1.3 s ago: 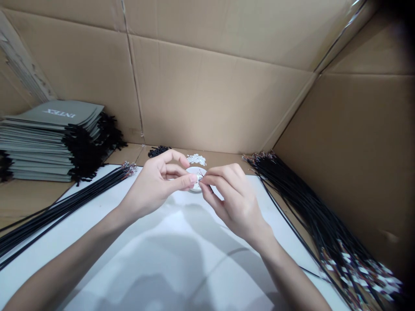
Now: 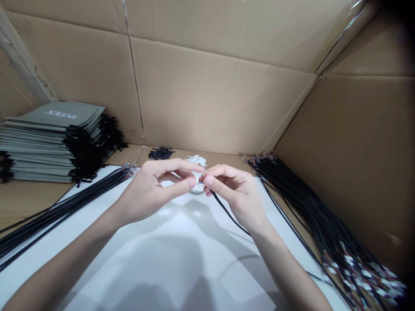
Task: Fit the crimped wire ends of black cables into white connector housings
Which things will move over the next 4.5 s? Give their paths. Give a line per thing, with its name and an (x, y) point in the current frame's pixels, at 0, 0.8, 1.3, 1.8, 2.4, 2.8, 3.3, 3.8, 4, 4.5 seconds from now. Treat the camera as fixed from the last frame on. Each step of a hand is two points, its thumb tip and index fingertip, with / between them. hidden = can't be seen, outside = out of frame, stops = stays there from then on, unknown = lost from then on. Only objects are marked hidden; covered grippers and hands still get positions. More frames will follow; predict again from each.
black cable with crimped wires: (229, 214) (228, 211) (230, 216) (225, 216) (218, 200) (218, 200) (314, 278) (317, 281) (215, 205) (220, 216)
left hand: (197, 180)/(205, 178) (192, 178)/(202, 186) (196, 177)/(201, 176) (197, 176)/(199, 176) (192, 175)/(209, 175) (194, 176)/(202, 169) (194, 176)/(197, 175) (191, 177)/(195, 182) (191, 176)/(195, 181) (190, 183)/(195, 186)
right hand: (204, 180)/(204, 183) (202, 184)/(203, 180) (203, 177)/(201, 179) (204, 171)/(202, 178) (202, 176)/(202, 175) (203, 173)/(203, 178) (202, 176)/(203, 180) (199, 179)/(201, 182) (199, 178)/(202, 180) (195, 181)/(201, 165)

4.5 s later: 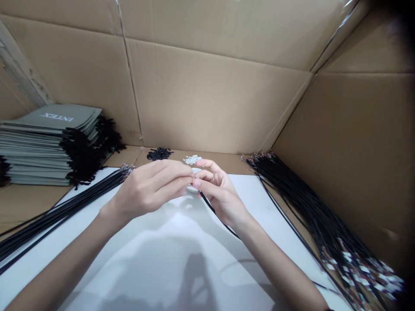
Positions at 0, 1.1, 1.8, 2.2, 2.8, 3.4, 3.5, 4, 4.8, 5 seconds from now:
black cable with crimped wires: (217, 216) (312, 282) (323, 290) (326, 291) (312, 281) (309, 276) (309, 278) (307, 276) (296, 264) (289, 259)
left hand: (187, 183)/(192, 186) (187, 178)/(192, 182) (196, 178)/(194, 179) (198, 180)/(196, 183) (196, 176)/(196, 180) (195, 174)/(195, 180) (195, 175)/(195, 180) (198, 173)/(197, 178) (200, 176)/(199, 179) (202, 177)/(200, 179)
right hand: (192, 181)/(197, 165) (195, 181)/(211, 166) (203, 187)/(224, 185) (208, 191)/(215, 195) (210, 191)/(213, 208) (211, 189)/(214, 208) (211, 189)/(214, 208) (210, 184)/(214, 205) (212, 185)/(212, 202) (212, 183)/(215, 209)

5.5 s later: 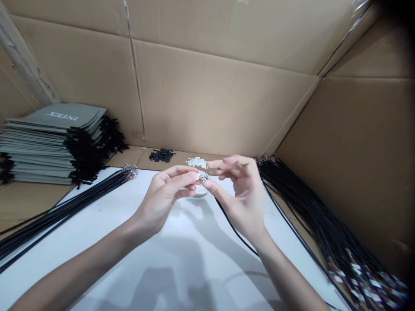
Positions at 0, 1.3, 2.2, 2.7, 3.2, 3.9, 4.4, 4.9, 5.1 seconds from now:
white connector housing: (198, 179) hidden (202, 187) (204, 188) (205, 190) (205, 187) (203, 187) (201, 183) (200, 182)
black cable with crimped wires: (233, 228) (231, 232) (238, 237) (241, 239) (243, 240) (264, 252) hidden hidden hidden
left hand: (199, 173)/(198, 175) (197, 180)/(197, 187) (205, 188)/(205, 188) (207, 191)/(207, 190) (208, 191)/(207, 190) (207, 188)/(206, 187) (209, 191)/(204, 190) (212, 192)/(204, 195) (207, 184)/(202, 185)
right hand: (204, 183)/(221, 168) (201, 186)/(200, 190) (212, 190)/(215, 199) (212, 192)/(215, 201) (214, 195)/(217, 204) (210, 192)/(211, 198) (215, 189)/(206, 196) (211, 191)/(201, 197) (205, 186)/(203, 190)

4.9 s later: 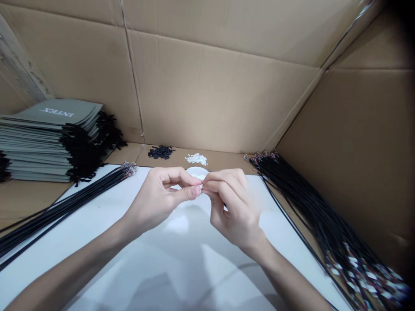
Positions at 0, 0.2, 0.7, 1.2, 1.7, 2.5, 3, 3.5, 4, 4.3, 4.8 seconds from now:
white connector housing: (199, 180) (198, 179) (193, 188) (187, 199) (185, 196) (192, 187) (197, 187) stops
black cable with crimped wires: hidden hidden (231, 228) (226, 232) (226, 229) (229, 231) (232, 234) (235, 235) stops
left hand: (211, 189)/(203, 192) (205, 181)/(201, 182) (199, 177)/(199, 180) (195, 186)/(202, 191) (186, 184)/(186, 188) (194, 188)/(191, 189) (197, 190)/(194, 187) (200, 185)/(193, 183) (201, 182)/(192, 183) (201, 182)/(189, 181) (200, 183)/(188, 182)
right hand: (210, 187)/(200, 194) (204, 183)/(202, 187) (199, 185)/(200, 190) (193, 198)/(196, 199) (193, 190)/(193, 197) (199, 187)/(201, 195) (207, 193)/(209, 201) (209, 192)/(210, 199) stops

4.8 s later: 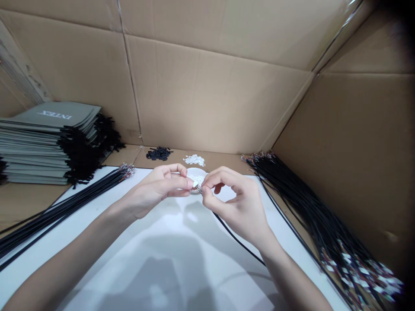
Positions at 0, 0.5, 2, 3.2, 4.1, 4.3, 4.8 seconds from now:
white connector housing: (195, 184) (196, 181) (199, 174) (200, 175) (198, 173) (197, 173) (187, 205)
black cable with crimped wires: (231, 232) hidden (228, 218) (230, 225) (273, 240) (222, 203) (225, 229)
left hand: (196, 183)/(184, 182) (200, 182)/(183, 180) (196, 180)/(197, 175) (192, 182)/(196, 187) (190, 183)/(192, 189) (190, 179)/(189, 186) (196, 197)/(193, 198)
right hand: (206, 191)/(207, 197) (207, 188)/(208, 195) (203, 172)/(204, 183) (203, 172)/(205, 183) (199, 182)/(211, 184) (202, 180)/(214, 180) (194, 214)/(190, 202)

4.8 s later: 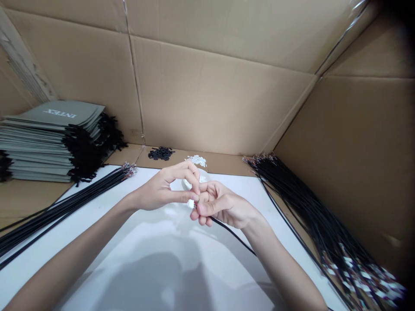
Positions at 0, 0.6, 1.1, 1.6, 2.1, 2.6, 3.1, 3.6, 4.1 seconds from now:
white connector housing: (191, 204) (189, 189) (190, 187) (192, 185) hidden hidden hidden (200, 190) (207, 191)
black cable with crimped wires: (228, 229) (234, 228) (226, 219) (219, 211) (237, 231) (231, 226) (234, 236) (260, 252) hidden
left hand: (199, 197)/(196, 198) (192, 177)/(191, 175) (190, 185)/(192, 191) (189, 181)/(197, 179) (193, 183)/(195, 189) (190, 192)/(205, 204) (197, 197)/(204, 209) (200, 192)/(197, 193) (208, 190)/(194, 183)
right hand: (198, 213)/(193, 202) (194, 194)/(199, 192) (192, 194)/(195, 192) (191, 195)/(195, 194) (193, 190)/(195, 192) (202, 193)/(203, 193) (200, 206)/(205, 208) (206, 196)/(211, 204) (219, 194)/(218, 207)

